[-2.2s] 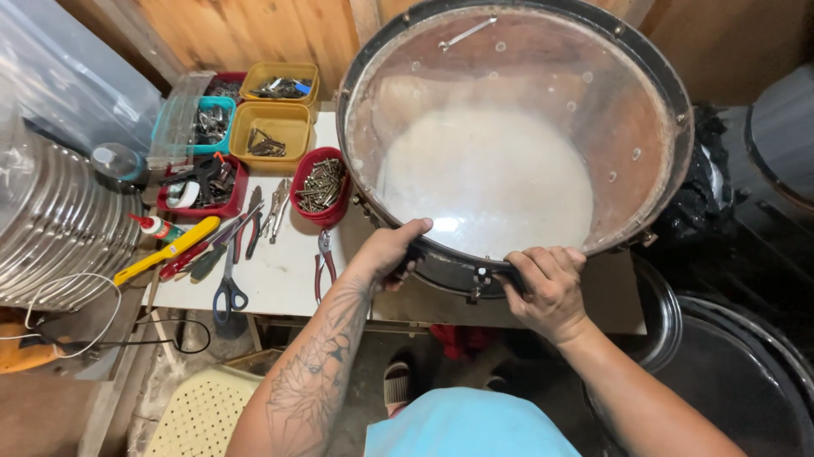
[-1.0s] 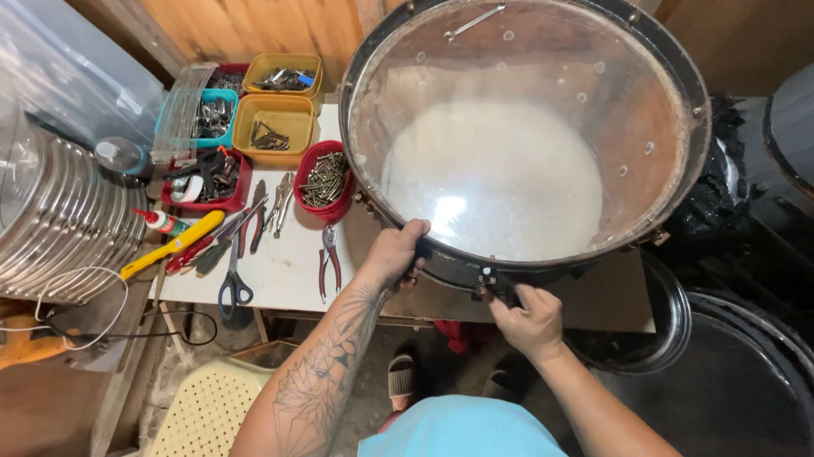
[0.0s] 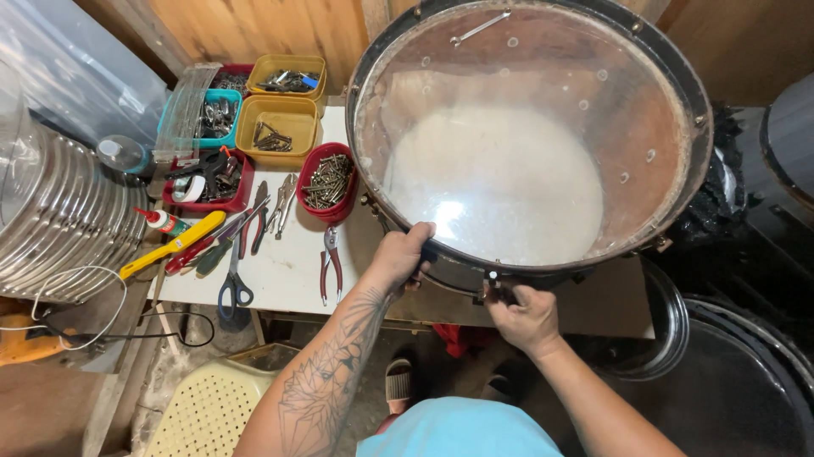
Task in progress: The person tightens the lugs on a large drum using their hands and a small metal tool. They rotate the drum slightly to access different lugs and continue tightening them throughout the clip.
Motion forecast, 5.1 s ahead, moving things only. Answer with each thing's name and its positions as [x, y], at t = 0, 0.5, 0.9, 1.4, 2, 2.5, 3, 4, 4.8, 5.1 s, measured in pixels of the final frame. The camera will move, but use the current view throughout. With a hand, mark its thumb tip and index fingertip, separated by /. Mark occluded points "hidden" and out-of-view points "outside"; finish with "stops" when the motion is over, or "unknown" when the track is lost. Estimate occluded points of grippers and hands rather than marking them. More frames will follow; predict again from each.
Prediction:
right hand: [492, 294]/[504, 302] [497, 291]/[502, 305] [502, 291]/[506, 302] [493, 295]/[505, 304] [530, 306]/[543, 314] [496, 297]/[518, 318] [492, 283]/[509, 313] [489, 291]/[504, 305] [496, 296]/[505, 306] [499, 295]/[505, 308]

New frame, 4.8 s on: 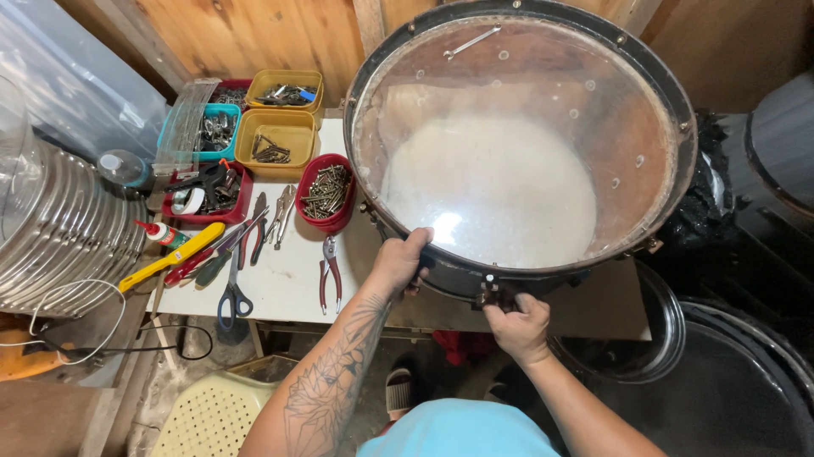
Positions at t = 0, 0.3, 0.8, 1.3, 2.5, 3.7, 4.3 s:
left hand: [432, 237]/[428, 261] [432, 237]/[428, 260] [434, 238]/[428, 262] [432, 238]/[427, 260] [433, 236]/[428, 260] [446, 304]/[440, 295] [378, 433]/[382, 436]
right hand: [494, 301]/[503, 311] [497, 300]/[503, 312] [497, 297]/[506, 313] [495, 296]/[504, 311] [522, 292]/[522, 261] [524, 282]/[529, 261] [535, 293]/[535, 269]

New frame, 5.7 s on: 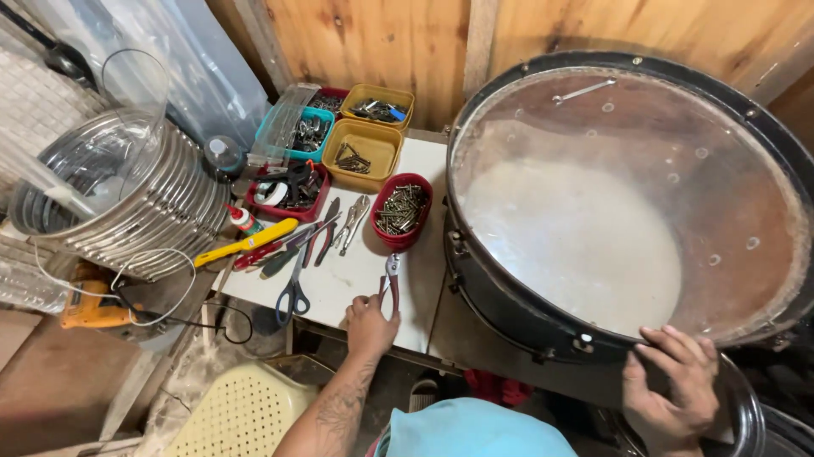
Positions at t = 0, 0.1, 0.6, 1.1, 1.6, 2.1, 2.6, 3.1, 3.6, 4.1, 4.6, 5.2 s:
small silver wrench: [585, 90] [585, 90] [585, 90] [585, 90] [585, 90] [585, 90] [585, 90] [585, 90] [585, 90] [574, 87] [584, 114] [574, 293]
large black drum with clear head: [626, 209] [626, 209] [626, 209] [626, 209] [626, 209] [626, 209] [626, 209] [626, 209] [626, 209] [626, 209] [626, 209] [614, 196]
left hand: [397, 314]/[378, 300] [404, 317]/[380, 297] [373, 291]/[363, 289] [380, 296]/[374, 284] [323, 293]/[315, 285] [321, 293]/[311, 284] [366, 271]/[360, 260] [416, 263]/[414, 243] [494, 177]/[500, 167] [560, 95]/[556, 97] [565, 128]/[558, 127] [530, 278]/[543, 285]
right hand: [635, 349]/[638, 349] [628, 350]/[637, 347] [587, 352]/[629, 332] [588, 352]/[633, 332] [589, 347]/[637, 332] [586, 348]/[631, 328] [592, 359]/[641, 338] [578, 351]/[627, 332] [584, 345]/[623, 326] [612, 366]/[638, 332] [613, 360]/[641, 328] [580, 351]/[611, 321]

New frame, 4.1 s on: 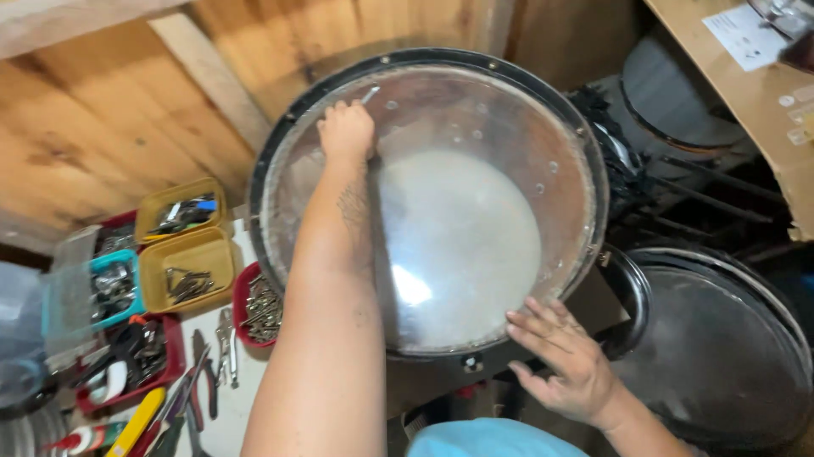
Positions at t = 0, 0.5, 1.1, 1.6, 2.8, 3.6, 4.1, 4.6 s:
small silver wrench: [364, 100] [383, 126] [438, 329] [444, 341] [450, 343] [444, 337] [448, 341] hidden
left hand: [355, 113]/[356, 113] [374, 145]/[370, 144] [396, 335]/[414, 330] [412, 352]/[417, 346] [414, 344]/[421, 351] [439, 347]/[422, 338] [430, 351]/[428, 348] [440, 344]/[436, 354]
right hand: [510, 363]/[510, 327] [507, 357]/[511, 321] [476, 369]/[486, 329] [472, 370]/[474, 332] [472, 368]/[473, 336] [471, 370]/[472, 335] [470, 367]/[470, 333] [474, 363]/[476, 337]

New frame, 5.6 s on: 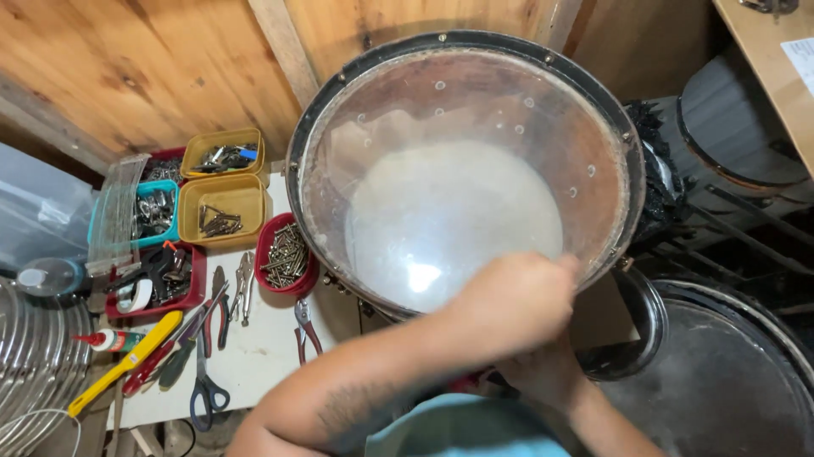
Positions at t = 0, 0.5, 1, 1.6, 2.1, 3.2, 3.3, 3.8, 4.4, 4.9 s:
small silver wrench: hidden [466, 279] [502, 292] [530, 313] hidden [456, 326] [456, 332] [451, 324] [448, 308] [325, 332]
left hand: [554, 298]/[542, 291] [478, 273]/[483, 273] [512, 303]/[507, 299] [530, 323]/[511, 316] [500, 337]/[499, 324] [462, 325]/[466, 323] [463, 330]/[466, 325] [450, 322]/[463, 320] [453, 315]/[452, 305] [330, 336]/[322, 343]
right hand: [485, 351]/[507, 317] [475, 343]/[496, 322] [474, 346]/[494, 321] [501, 341]/[493, 328] [505, 345]/[503, 335] [475, 347]/[483, 314] [475, 351]/[484, 313] [472, 346]/[480, 315] [486, 349]/[492, 309] [487, 362]/[504, 348]

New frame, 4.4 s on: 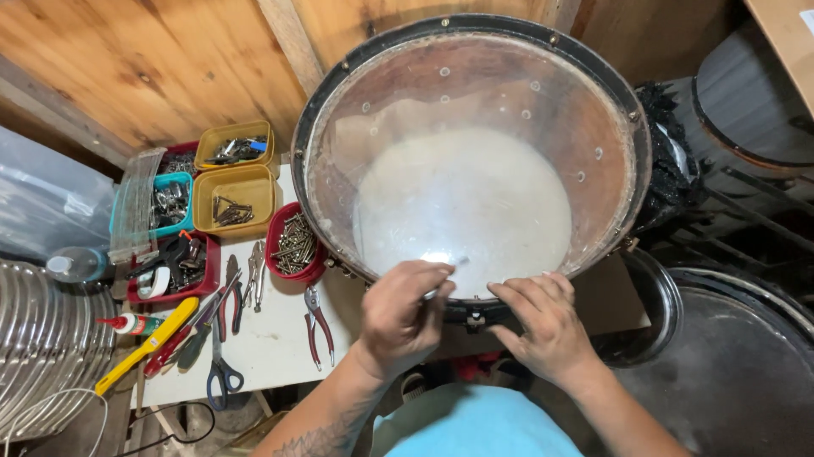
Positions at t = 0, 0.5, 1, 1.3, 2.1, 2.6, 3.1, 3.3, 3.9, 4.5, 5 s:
small silver wrench: [443, 279] [332, 314] [354, 334] [348, 321] [324, 343] [341, 330] stops
left hand: [448, 286]/[447, 277] [337, 317]/[329, 325] [350, 348]/[352, 342] [343, 339]/[348, 333] [374, 343]/[363, 331] [451, 334]/[446, 333] [476, 338]/[461, 352] [477, 335]/[468, 348] [468, 328]/[467, 327] [474, 333]/[467, 340] [478, 327]/[470, 319]
right hand: [488, 328]/[493, 288] [490, 341]/[507, 328] [469, 321]/[494, 344] [489, 333]/[487, 329] [496, 334]/[502, 333] [539, 312]/[545, 307] [534, 350]/[535, 338] [528, 353]/[525, 337] [501, 329]/[511, 319] [489, 331]/[502, 324] [489, 323]/[496, 325]

